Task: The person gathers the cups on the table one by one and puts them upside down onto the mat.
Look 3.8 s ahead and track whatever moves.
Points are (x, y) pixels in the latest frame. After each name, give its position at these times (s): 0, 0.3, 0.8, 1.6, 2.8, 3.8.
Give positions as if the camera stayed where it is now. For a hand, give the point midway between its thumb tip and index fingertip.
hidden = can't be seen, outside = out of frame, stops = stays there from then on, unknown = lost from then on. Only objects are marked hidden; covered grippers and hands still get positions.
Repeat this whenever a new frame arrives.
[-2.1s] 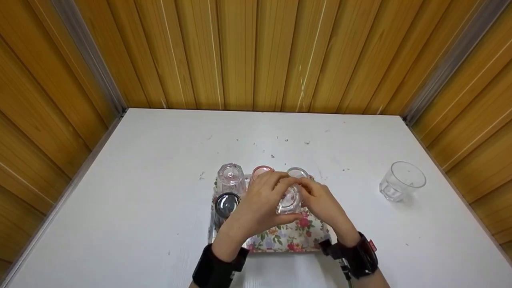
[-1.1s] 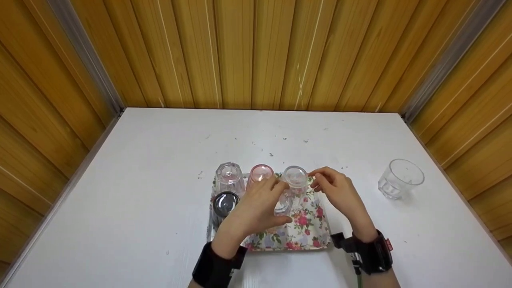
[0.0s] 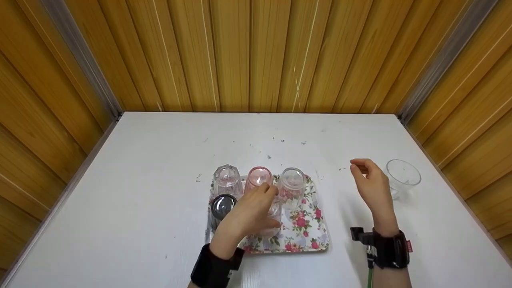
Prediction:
left hand: (282, 213) (281, 213) (280, 212) (278, 213) (278, 211) (301, 201)
right hand: (355, 165) (364, 165) (380, 167) (397, 169) (403, 167) (401, 170)

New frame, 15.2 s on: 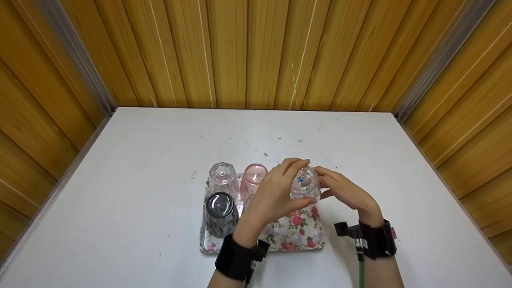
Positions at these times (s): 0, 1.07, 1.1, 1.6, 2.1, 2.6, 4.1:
wide clear ribbed glass: (305, 185) (306, 186) (306, 186) (306, 191) (306, 196) (304, 202) (299, 211)
left hand: (318, 184) (320, 185) (320, 185) (321, 191) (321, 198) (317, 202) (311, 212)
right hand: (314, 176) (314, 180) (314, 180) (314, 183) (320, 190) (320, 197) (321, 205)

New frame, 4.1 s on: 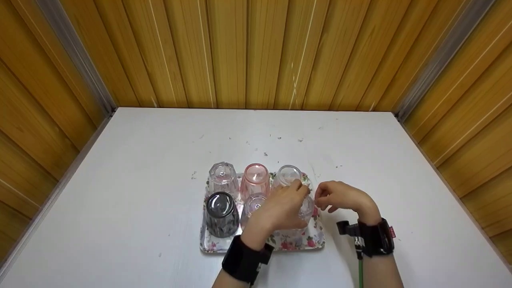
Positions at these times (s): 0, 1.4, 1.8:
left hand: (311, 211) (308, 214) (310, 192)
right hand: (321, 205) (315, 214) (316, 217)

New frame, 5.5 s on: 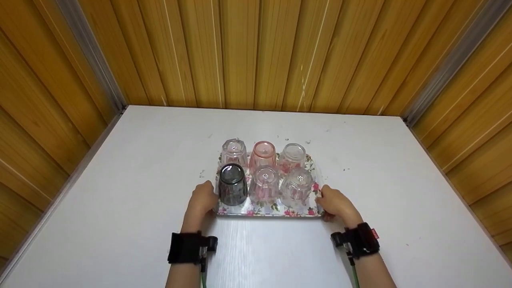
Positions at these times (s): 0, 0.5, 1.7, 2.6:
left hand: (218, 196) (218, 196) (218, 200) (219, 209)
right hand: (323, 202) (324, 203) (326, 200) (326, 216)

